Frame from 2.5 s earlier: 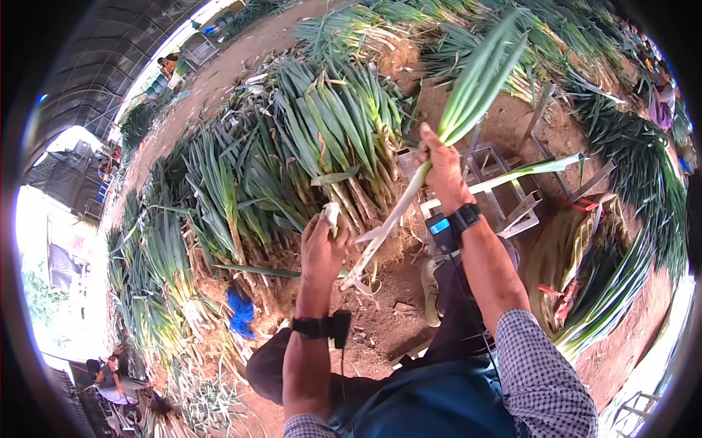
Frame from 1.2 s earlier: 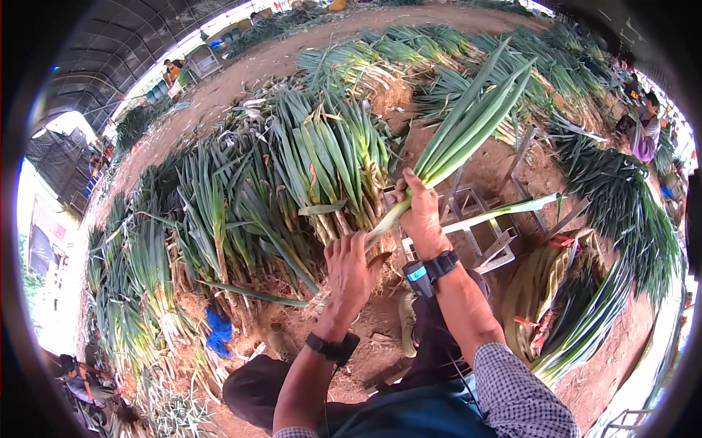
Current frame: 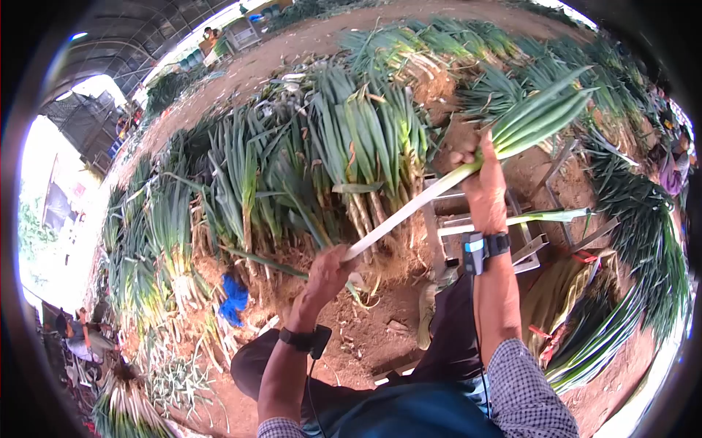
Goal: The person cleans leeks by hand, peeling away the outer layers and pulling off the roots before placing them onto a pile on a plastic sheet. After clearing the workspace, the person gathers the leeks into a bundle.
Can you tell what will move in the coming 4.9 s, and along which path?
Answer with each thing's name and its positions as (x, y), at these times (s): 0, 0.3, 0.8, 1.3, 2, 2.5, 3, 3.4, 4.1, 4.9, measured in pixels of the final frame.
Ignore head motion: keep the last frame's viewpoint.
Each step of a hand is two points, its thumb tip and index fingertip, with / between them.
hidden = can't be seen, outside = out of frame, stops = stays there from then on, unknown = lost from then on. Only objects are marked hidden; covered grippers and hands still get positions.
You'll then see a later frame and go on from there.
slender leek: (461, 173) (480, 188) (480, 202) (494, 181) (501, 169) (449, 176) (483, 183) (482, 194) (484, 196) (499, 189)
left hand: (361, 263)/(353, 249) (410, 278)/(412, 281) (361, 334)/(357, 339) (391, 251)/(380, 246) (384, 263)/(384, 259) (410, 181)/(404, 184) (374, 249)/(375, 250) (395, 292)/(392, 281) (388, 269)/(386, 252) (395, 257)/(391, 254)
right hand: (488, 133)/(475, 138) (493, 144)/(485, 157) (495, 162)/(491, 176) (516, 149)/(505, 158) (513, 157)/(505, 155) (446, 173)/(444, 167) (501, 155)/(488, 149) (510, 154)/(490, 147) (505, 157)/(499, 168) (519, 156)/(508, 161)

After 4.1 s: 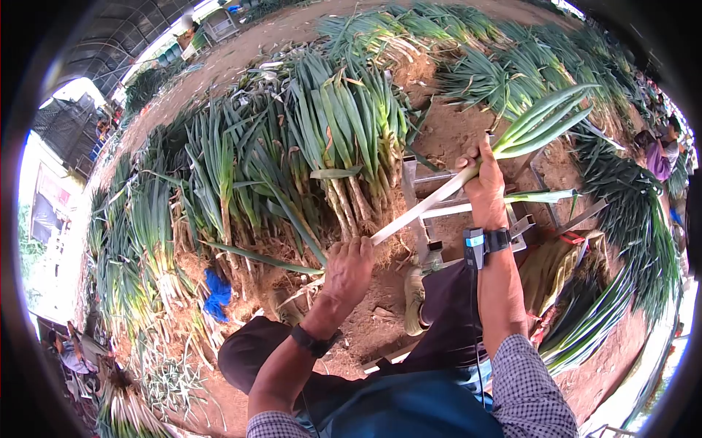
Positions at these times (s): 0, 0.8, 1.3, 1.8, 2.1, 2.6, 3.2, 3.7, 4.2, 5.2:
slender leek: (466, 175) (481, 168) (485, 172) (479, 174) (476, 176) (475, 176) (478, 176) (477, 175) (475, 176) (480, 174)
left hand: (368, 255)/(364, 237) (374, 242)/(370, 239) (379, 247)/(377, 241) (367, 241)/(365, 239) (373, 246)/(373, 237) (368, 242)/(366, 236) (370, 246)/(370, 245) (369, 246)/(370, 246) (357, 242)/(356, 244) (333, 269)/(322, 251)
right hand: (487, 135)/(482, 147) (502, 133)/(491, 139) (500, 134)/(493, 150) (500, 133)/(491, 146) (500, 133)/(492, 149) (504, 133)/(496, 147) (502, 131)/(495, 146) (507, 133)/(495, 144) (508, 137)/(501, 146) (514, 135)/(507, 143)

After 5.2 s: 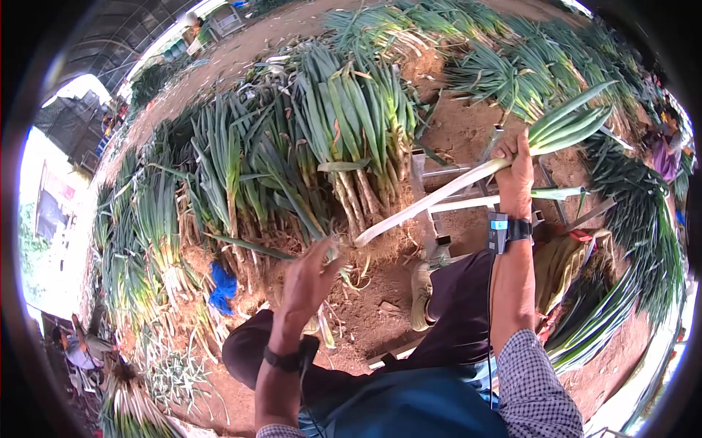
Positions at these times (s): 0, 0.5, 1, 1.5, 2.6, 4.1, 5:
slender leek: (490, 168) (491, 168) (496, 167) (500, 168) (464, 157) outside outside
left hand: (340, 263)/(329, 244) (365, 251)/(362, 242) (373, 254)/(370, 243) (375, 252)/(371, 250) (332, 266)/(322, 261) outside outside
right hand: (524, 130)/(517, 137) (525, 131)/(517, 134) (530, 135)/(523, 139) (541, 136)/(530, 134) (478, 117)/(464, 108) (206, 277)/(202, 267) (249, 212)/(250, 204)

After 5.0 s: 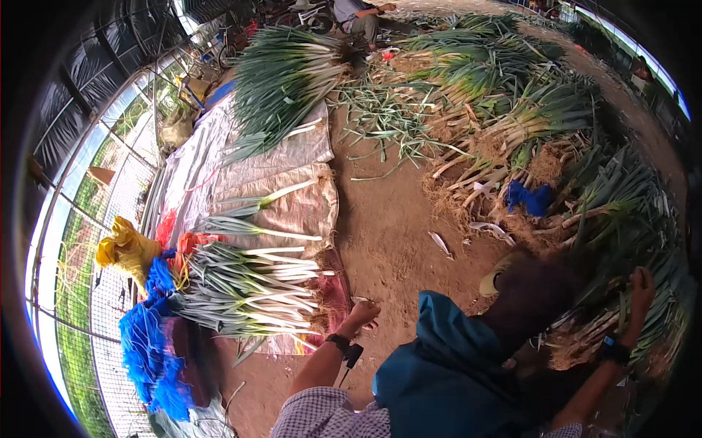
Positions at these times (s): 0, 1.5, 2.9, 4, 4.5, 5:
thick leek: (267, 200) (267, 200) (267, 200) (267, 200) (267, 193) (246, 159)
pair of leeks: (287, 135) (287, 135) (287, 135) (287, 135) (282, 139) (257, 155)
left hand: (380, 308)/(378, 313) (559, 252)/(552, 250) (315, 263)/(327, 267) (310, 182)/(315, 190) (305, 175)/(308, 180) (287, 147)/(294, 147)
right hand: (640, 271)/(639, 267) (556, 293)/(556, 295) (328, 96)/(328, 98) (310, 118)/(311, 114) (309, 134)/(311, 131) (289, 143)/(297, 151)

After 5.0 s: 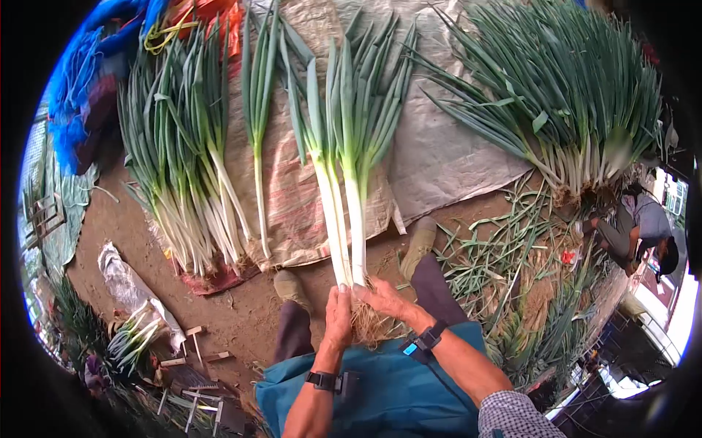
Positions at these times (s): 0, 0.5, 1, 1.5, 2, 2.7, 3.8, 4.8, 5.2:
thick leek: (324, 170) (266, 210) (248, 256) (226, 242) (209, 280) (235, 336) outside outside hidden
pair of leeks: (354, 177) (325, 208) (311, 250) (279, 248) (257, 264) (249, 313) outside outside hidden
left hand: (346, 288)/(353, 289) (344, 356)/(316, 331) (352, 402)/(336, 367) (290, 362)/(277, 342) (299, 365)/(288, 351) (293, 380)/(282, 373) outside unknown
right hand: (356, 289)/(355, 277) (343, 257)/(325, 260) (322, 306)/(313, 287) (269, 295)/(273, 273) (267, 181)/(259, 164) (236, 159)/(237, 147) outside outside unknown

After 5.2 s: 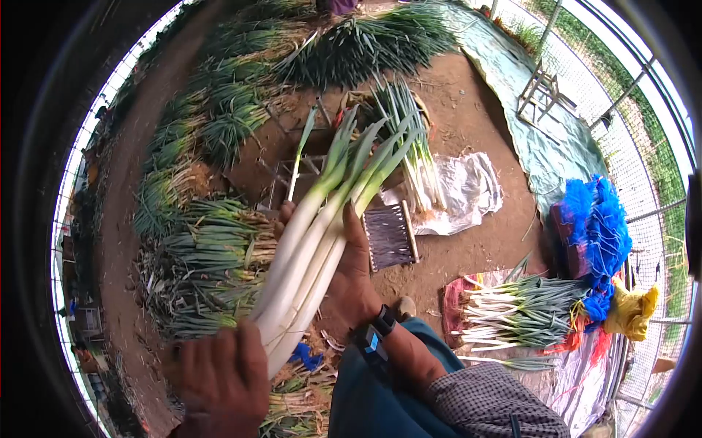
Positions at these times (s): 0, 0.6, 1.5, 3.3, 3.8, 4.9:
thick leek: (310, 206) (481, 203) (420, 126) hidden hidden hidden
pair of leeks: (344, 210) (494, 204) (428, 122) hidden hidden hidden
left hand: (253, 364)/(249, 322) (368, 264)/(356, 234) (389, 365)/(390, 368) (322, 361)/(326, 363) (290, 325)/(291, 317) (378, 330)/(382, 323)
right hand: (358, 205)/(297, 201) (488, 205)/(480, 202) (427, 133)/(425, 137) (460, 236)/(462, 235) (331, 231)/(333, 226) (318, 204)/(326, 203)

